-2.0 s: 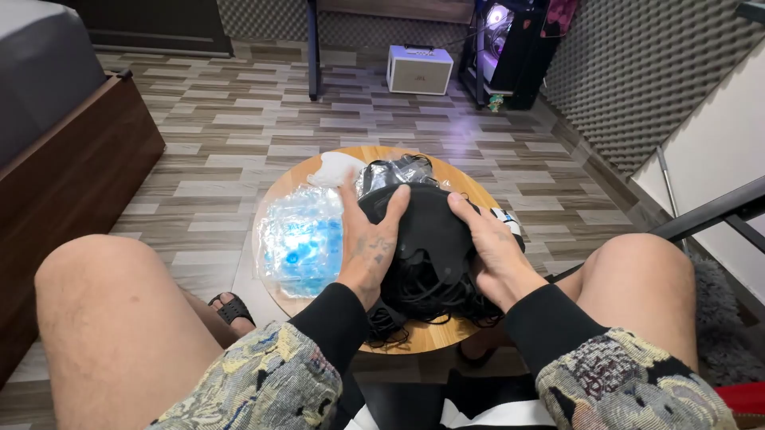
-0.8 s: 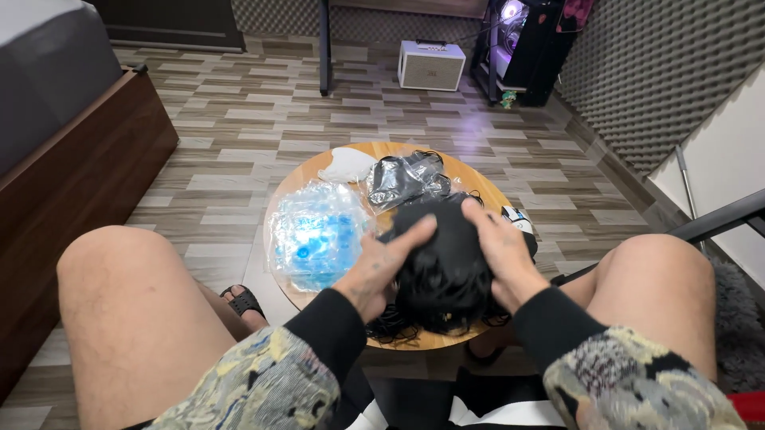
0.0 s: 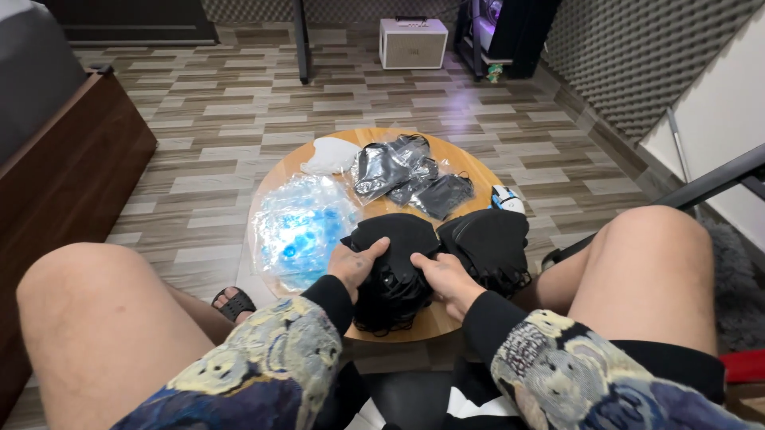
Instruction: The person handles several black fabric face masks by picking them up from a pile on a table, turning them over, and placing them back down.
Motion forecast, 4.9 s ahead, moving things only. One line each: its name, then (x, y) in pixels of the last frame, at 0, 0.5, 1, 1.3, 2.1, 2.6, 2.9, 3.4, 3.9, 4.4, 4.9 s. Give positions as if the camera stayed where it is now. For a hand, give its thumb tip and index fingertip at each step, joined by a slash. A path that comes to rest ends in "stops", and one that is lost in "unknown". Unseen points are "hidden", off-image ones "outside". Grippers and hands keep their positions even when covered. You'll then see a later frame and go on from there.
stack of black face masks: (392, 268) (390, 270) (364, 303) stops
black fabric face mask: hidden hidden hidden (393, 249) (393, 249) (397, 240) (403, 235) (422, 214) (355, 243) (341, 239) (342, 241)
left hand: (391, 237)/(359, 253) (384, 243)/(346, 242) (363, 243)/(326, 235) (333, 232)/(324, 226) (340, 260)/(343, 259) (344, 255)/(348, 255) (344, 252)/(345, 252) (352, 222)/(353, 236) (365, 222)/(365, 229) (333, 223)/(354, 233) (334, 225)/(355, 232)
right hand: (406, 252)/(430, 259) (400, 257)/(432, 264) (414, 267)/(438, 279) (453, 260)/(460, 260) (415, 253)/(432, 226) (426, 230)/(439, 220) (436, 217)/(440, 213) (463, 200)/(463, 199) (398, 222)/(399, 213) (436, 234)/(439, 229) (417, 247)/(434, 222)

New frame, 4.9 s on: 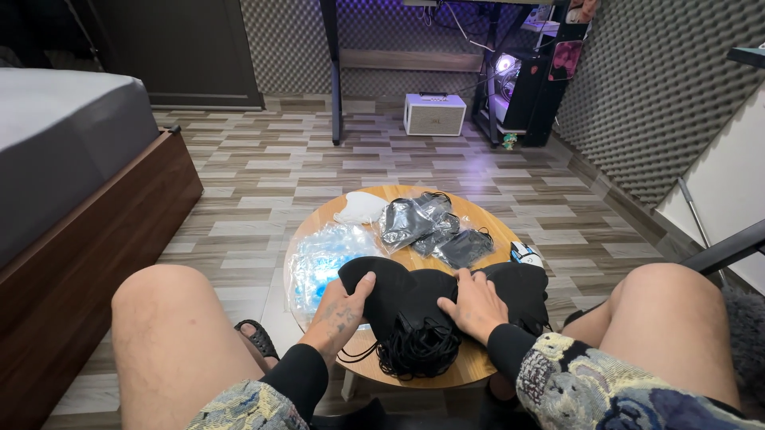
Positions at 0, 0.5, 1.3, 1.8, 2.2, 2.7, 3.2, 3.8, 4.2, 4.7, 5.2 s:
black fabric face mask: (379, 287) (382, 289) (365, 278) (363, 273) (385, 281) (411, 281) (408, 289) (391, 288) (372, 283) (379, 286) (386, 287)
black fabric face mask: (428, 290) (436, 281) (455, 258) (407, 281) (403, 293) hidden hidden hidden hidden hidden hidden
black fabric face mask: hidden hidden hidden hidden hidden hidden hidden hidden (426, 293) (426, 293) (440, 284)
left hand: (372, 272)/(389, 280) (374, 273)/(390, 285) (363, 263)/(358, 269) (344, 228)/(371, 257) (398, 264)/(393, 266) (379, 253)/(376, 239) (374, 253)/(382, 249) (386, 274)/(398, 278) (371, 263)/(371, 277) (377, 269)/(377, 276) (383, 270)/(385, 279)
right hand: (440, 300)/(456, 277) (452, 282)/(465, 283) (494, 249)/(490, 244) (446, 263)/(443, 258) (421, 268)/(428, 271) (444, 262)/(433, 267) (432, 271)/(426, 283) (425, 262)/(429, 289) (435, 296)/(444, 279) (433, 295)/(448, 274) (452, 279)/(460, 274)

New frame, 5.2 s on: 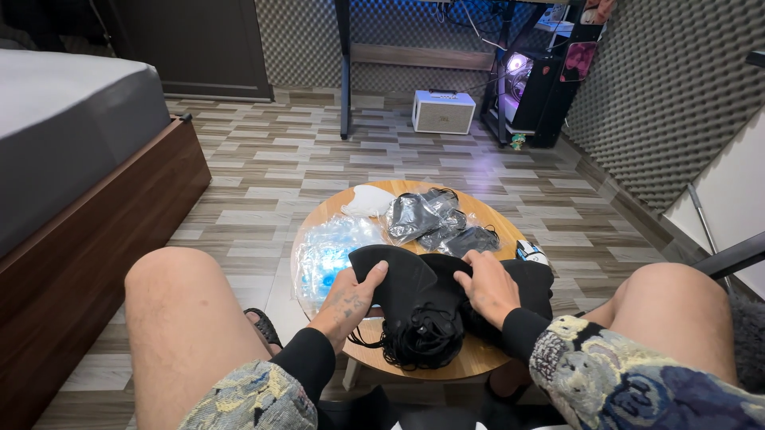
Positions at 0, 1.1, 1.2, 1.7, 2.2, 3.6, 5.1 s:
black fabric face mask: (393, 277) (367, 249) (368, 237) (384, 250) (402, 252) (427, 247) (379, 230)
black fabric face mask: (445, 278) (427, 257) (428, 248) (414, 260) (412, 256) hidden hidden
left hand: (391, 260)/(391, 270) (379, 231)/(375, 238) (385, 220)/(383, 229) (400, 235)/(402, 253) (366, 181)/(417, 239) (416, 190)/(429, 217) (376, 216)/(377, 228)
right hand: (457, 273)/(465, 269) (469, 247)/(461, 251) (468, 238)/(459, 243) (444, 252)/(444, 251) (446, 249)/(450, 251) (458, 224)/(443, 236) (446, 292)/(461, 282)

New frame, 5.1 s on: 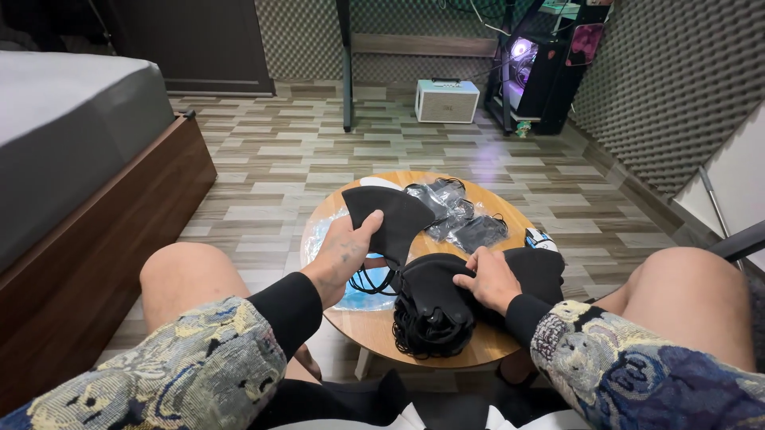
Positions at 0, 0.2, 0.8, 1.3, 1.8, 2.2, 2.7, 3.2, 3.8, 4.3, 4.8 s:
black fabric face mask: (390, 219) (392, 219) (389, 225) (401, 211) (419, 235) (425, 253) (430, 254) (428, 255) (409, 245) stops
black fabric face mask: (435, 281) (436, 280) (492, 253) (426, 239) (428, 240) hidden hidden hidden hidden hidden hidden
left hand: (386, 204)/(387, 216) (388, 207)/(391, 218) (388, 208)/(389, 222) (408, 223)/(416, 239) (438, 228)/(441, 243) (426, 221)/(430, 256) (401, 202)/(406, 201) (429, 210)/(429, 225) (408, 222)/(407, 241) stops
right hand: (456, 280)/(470, 270) (464, 275)/(473, 272) (519, 232)/(516, 232) (459, 213)/(449, 206) (456, 222)/(464, 233) (448, 235)/(454, 228) (453, 232)/(438, 243) (443, 226)/(432, 234) (444, 265)/(453, 260) (450, 285)/(462, 266) (463, 254)/(462, 257)

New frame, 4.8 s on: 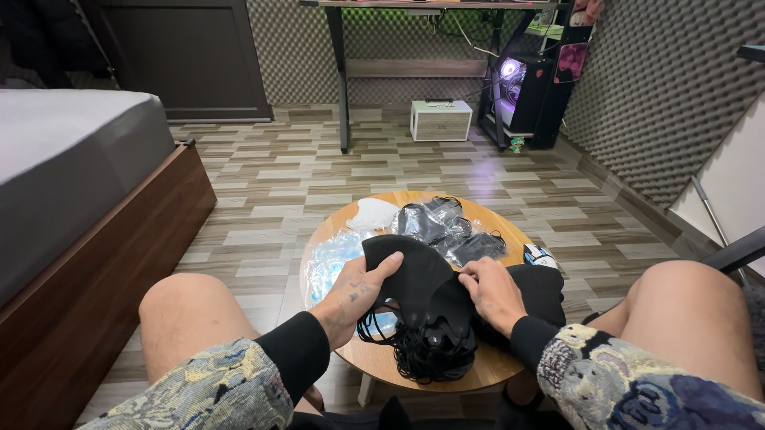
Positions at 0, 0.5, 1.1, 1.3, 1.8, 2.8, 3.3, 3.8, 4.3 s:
black fabric face mask: (409, 270) (393, 260) (394, 258) (409, 270) (423, 277) (429, 276) (428, 277) (419, 279) (416, 276)
black fabric face mask: (452, 303) (480, 253) (423, 274) (427, 280) (427, 281) hidden hidden hidden hidden
left hand: (407, 249)/(407, 266) (392, 239)/(392, 257) (411, 245)/(409, 262) (424, 253)/(424, 273) (406, 227)/(422, 259) (399, 228)/(405, 234) (407, 222)/(407, 244) (416, 262)/(414, 277) (408, 258)/(412, 271)
right hand: (461, 274)/(461, 278) (505, 240)/(498, 236) (440, 257)/(436, 251) (444, 261)/(448, 254) (443, 257)/(446, 252) (451, 253)/(433, 255) (452, 252)/(435, 255) (459, 248)/(442, 255) (448, 303)/(463, 280)

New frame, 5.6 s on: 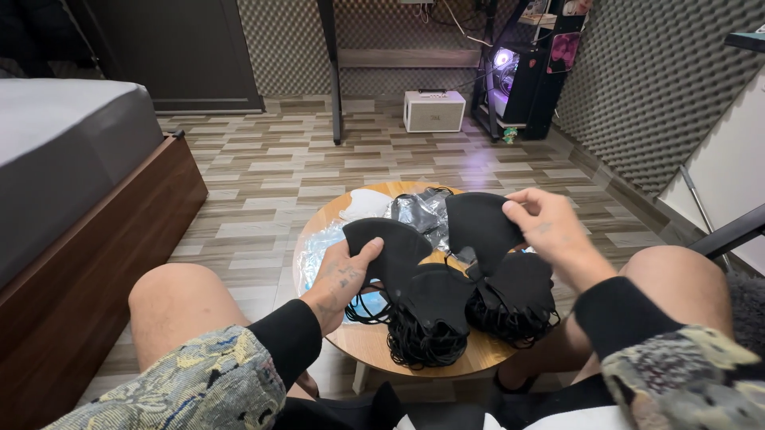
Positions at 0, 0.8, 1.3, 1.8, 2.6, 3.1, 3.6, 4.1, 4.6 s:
black fabric face mask: (388, 251) (394, 255) (402, 257) (409, 260) (412, 253) (413, 257) (407, 256) (405, 255) (399, 252)
black fabric face mask: (484, 226) (413, 263) (412, 262) (415, 263) hidden hidden hidden hidden hidden
black fabric face mask: hidden hidden hidden hidden hidden hidden hidden (440, 297) (455, 281)
left hand: (385, 233)/(386, 247) (406, 236)/(408, 250) (406, 239)/(407, 251) (389, 226)/(397, 246) (378, 205)/(387, 208) (395, 202)/(407, 215) (401, 251)/(403, 269) (398, 254)/(404, 272) (395, 247)/(400, 264)
right hand: (508, 206)/(504, 201) (424, 245)/(429, 243) (423, 243)/(428, 240) (419, 235)/(417, 236) (436, 219)/(422, 233) (441, 225)/(433, 249) (451, 259)/(451, 260) (445, 296)/(456, 271) (469, 250)/(469, 247)

